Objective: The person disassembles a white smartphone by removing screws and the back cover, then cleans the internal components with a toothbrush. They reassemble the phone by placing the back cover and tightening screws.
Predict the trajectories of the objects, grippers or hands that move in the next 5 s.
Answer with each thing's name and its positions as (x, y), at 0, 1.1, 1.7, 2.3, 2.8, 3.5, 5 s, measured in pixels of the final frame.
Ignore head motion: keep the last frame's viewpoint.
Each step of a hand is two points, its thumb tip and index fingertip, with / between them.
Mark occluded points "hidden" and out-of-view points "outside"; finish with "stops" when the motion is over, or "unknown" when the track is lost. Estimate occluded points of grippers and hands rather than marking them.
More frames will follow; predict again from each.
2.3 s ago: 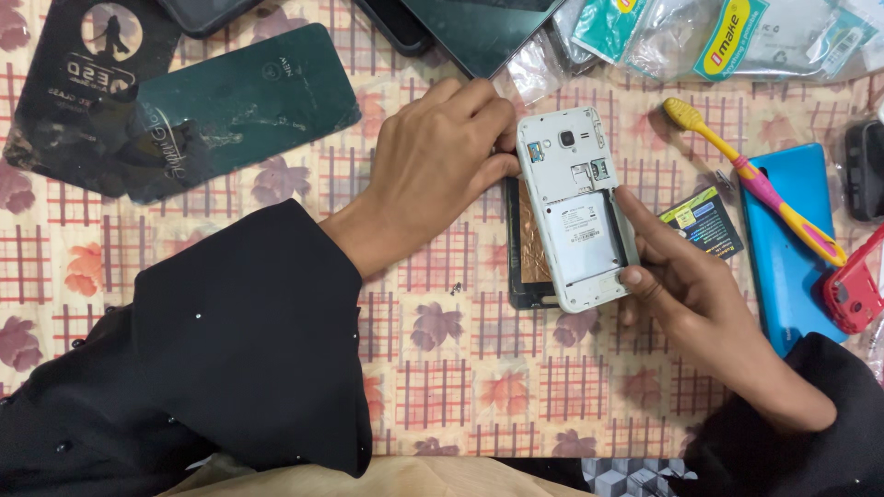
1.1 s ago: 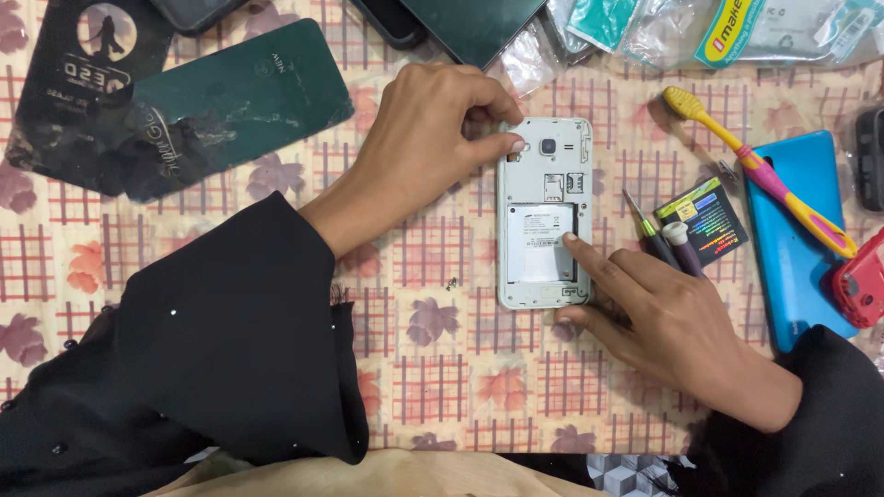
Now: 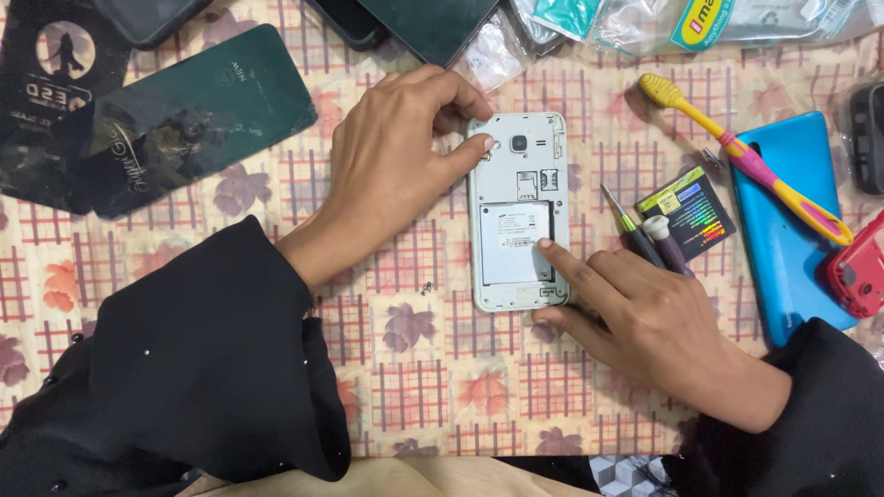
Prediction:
white smartphone: (519, 211) (517, 216) (518, 213) (506, 217) (508, 227) (588, 280) (630, 365)
left hand: (484, 143)/(476, 125) (476, 152)/(463, 151) (478, 147)/(466, 142) (473, 151)/(465, 109) (469, 181)/(473, 139) (540, 288)/(554, 262) (603, 441)/(599, 378)
right hand: (548, 318)/(547, 244) (544, 323)/(544, 249) (541, 321)/(542, 246) (537, 323)/(569, 216) (538, 327)/(597, 198) (604, 299)/(642, 246) (629, 334)/(645, 295)

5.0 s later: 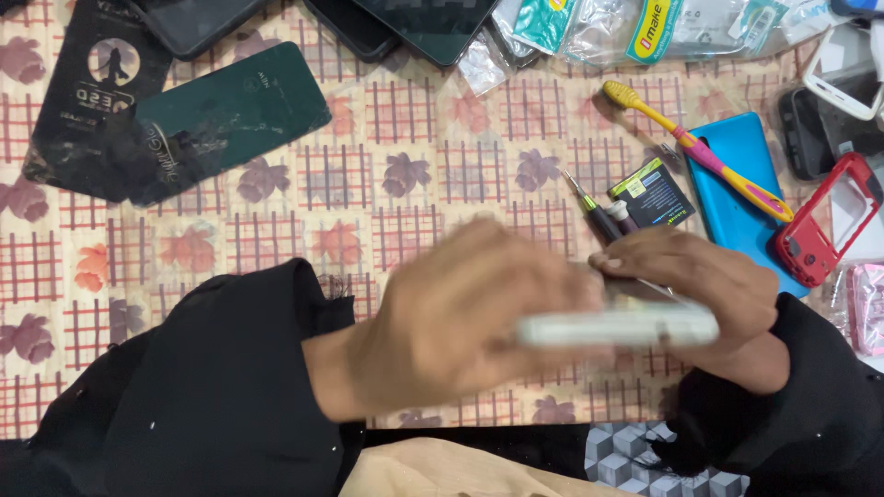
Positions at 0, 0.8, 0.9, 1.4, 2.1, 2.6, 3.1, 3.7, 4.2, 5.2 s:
white smartphone: (617, 320) (596, 207) (598, 212) (535, 229) (530, 265) (527, 271) (532, 266) (542, 290) stops
green and black screwdriver: (601, 220) (601, 220) (601, 220) (601, 220) (601, 220) (601, 220) (601, 220) (627, 235) (624, 242) (521, 84)
left hand: (594, 367)/(589, 312) (575, 270)/(557, 259) (563, 264)/(536, 269) (493, 214)/(481, 195) (480, 217)/(476, 187) (493, 258)/(479, 194) (507, 234)/(522, 169) (444, 298)/(448, 281) (464, 303)/(454, 278) (467, 296)/(477, 281)
right hand: (616, 298)/(629, 258) (602, 289)/(595, 254) (599, 293)/(593, 255) (560, 300)/(572, 211) (555, 289)/(563, 212) (555, 297)/(561, 224) (581, 262)/(574, 222) (639, 256)/(637, 207) (627, 247)/(643, 212) (499, 124)/(489, 107)

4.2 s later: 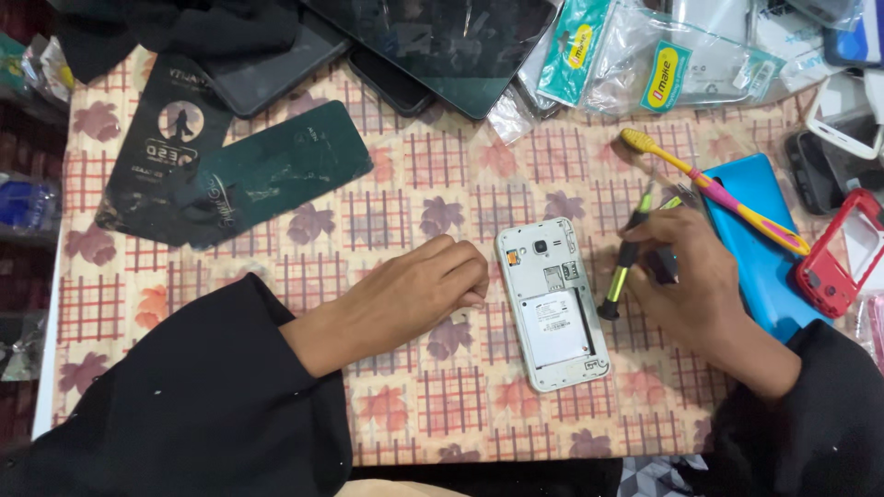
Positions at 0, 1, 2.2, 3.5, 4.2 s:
green and black screwdriver: (627, 253) (528, 114) (560, 94) (635, 349) (600, 342)
left hand: (482, 309)/(472, 287) (484, 303)/(493, 288) (474, 297)/(495, 270) (491, 306)/(505, 261) (498, 331)/(516, 280)
right hand: (632, 260)/(644, 226) (511, 152)/(502, 137) (533, 131)/(511, 101) (613, 344)/(668, 310) (700, 367)/(590, 338)

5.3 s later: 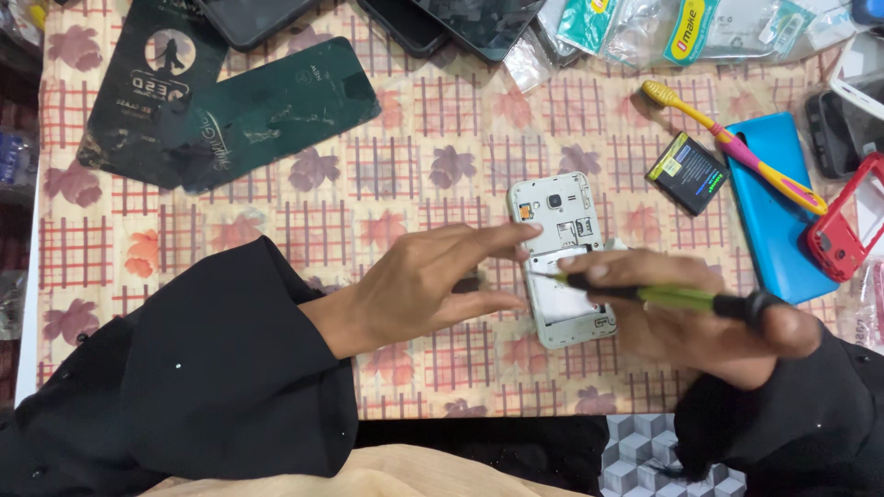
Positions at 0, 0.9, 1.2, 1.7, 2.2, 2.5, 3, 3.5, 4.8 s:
green and black screwdriver: (649, 294) (602, 259) (576, 251) (581, 223) (583, 212) (578, 241) (566, 250) (571, 245) (585, 236)
left hand: (515, 309)/(529, 235) (490, 240)/(498, 210) (478, 234)/(483, 215) (466, 256)/(470, 243) (452, 242)/(469, 226) (466, 248)/(470, 233) (467, 252)/(474, 229) (469, 259)/(469, 234) (461, 253)/(478, 240)
right hand: (710, 312)/(631, 261) (581, 254)/(646, 243) (554, 262)/(599, 231) (555, 246)/(618, 194) (549, 245)/(606, 188) (548, 258)/(609, 221) (533, 255)/(568, 226) (537, 251)/(575, 199) (547, 257)/(619, 205)

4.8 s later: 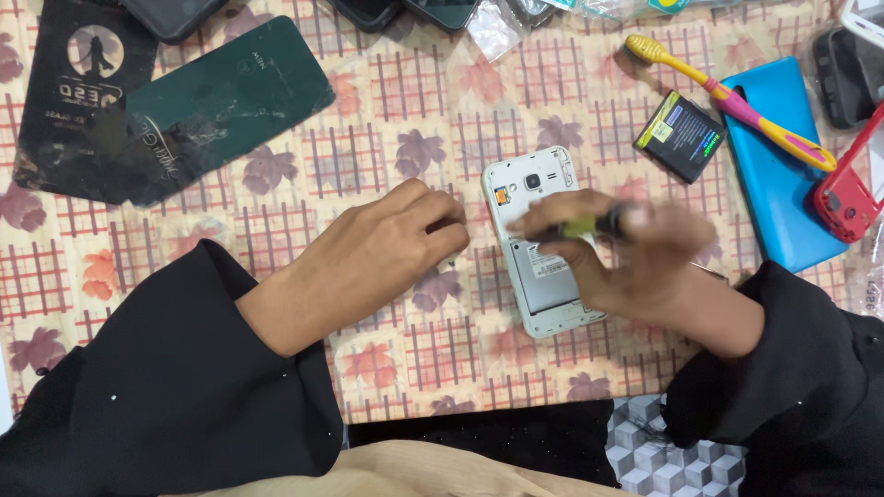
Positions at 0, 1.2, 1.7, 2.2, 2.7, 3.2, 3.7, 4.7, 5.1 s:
green and black screwdriver: (566, 228) (587, 247) (596, 297) (619, 297) (621, 301) (623, 318) (652, 209) (667, 228) (664, 233)
left hand: (439, 249)/(457, 233) (473, 257)/(455, 236) (481, 281)/(467, 251) (477, 285)/(467, 261) (479, 278)/(462, 260) (484, 291)/(485, 249) (468, 246)/(476, 232) stops
right hand: (529, 249)/(599, 196) (542, 267)/(571, 226) (689, 301)/(546, 289) (590, 333)/(560, 276) (592, 333)/(561, 284) (612, 351)/(566, 297) (612, 241)/(686, 179) (634, 262)/(630, 226) (638, 254)/(641, 215)

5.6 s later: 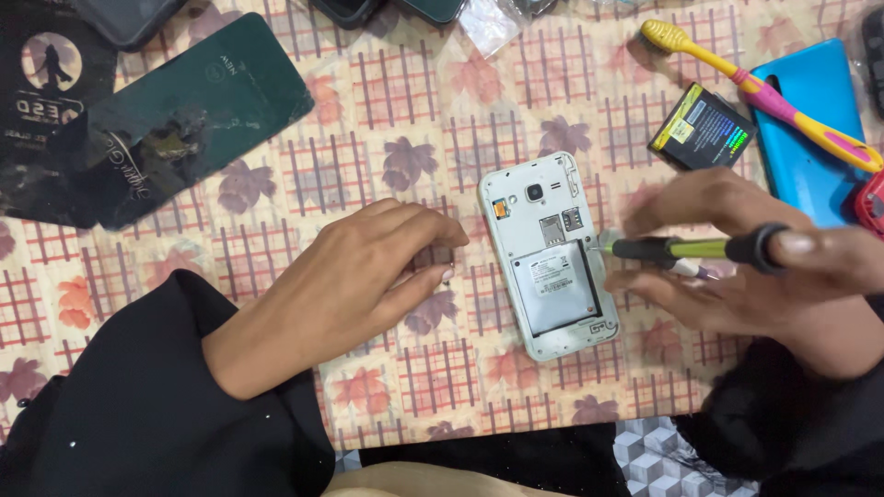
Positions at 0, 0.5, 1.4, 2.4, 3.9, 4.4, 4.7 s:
green and black screwdriver: (680, 248) (685, 249) (695, 247) (679, 257) (673, 214) (684, 409) (679, 418)
left hand: (443, 276)/(450, 244) (442, 307)/(455, 244) (446, 275)/(437, 263) (454, 257)/(447, 220) (458, 265)/(455, 223) (513, 326)/(501, 281) (511, 324)/(500, 281)
right hand: (650, 289)/(657, 229) (673, 281)/(652, 251) (660, 269)/(681, 224) (638, 274)/(668, 228) (637, 249)/(712, 194) (755, 435)/(716, 400) (789, 441)/(690, 408)

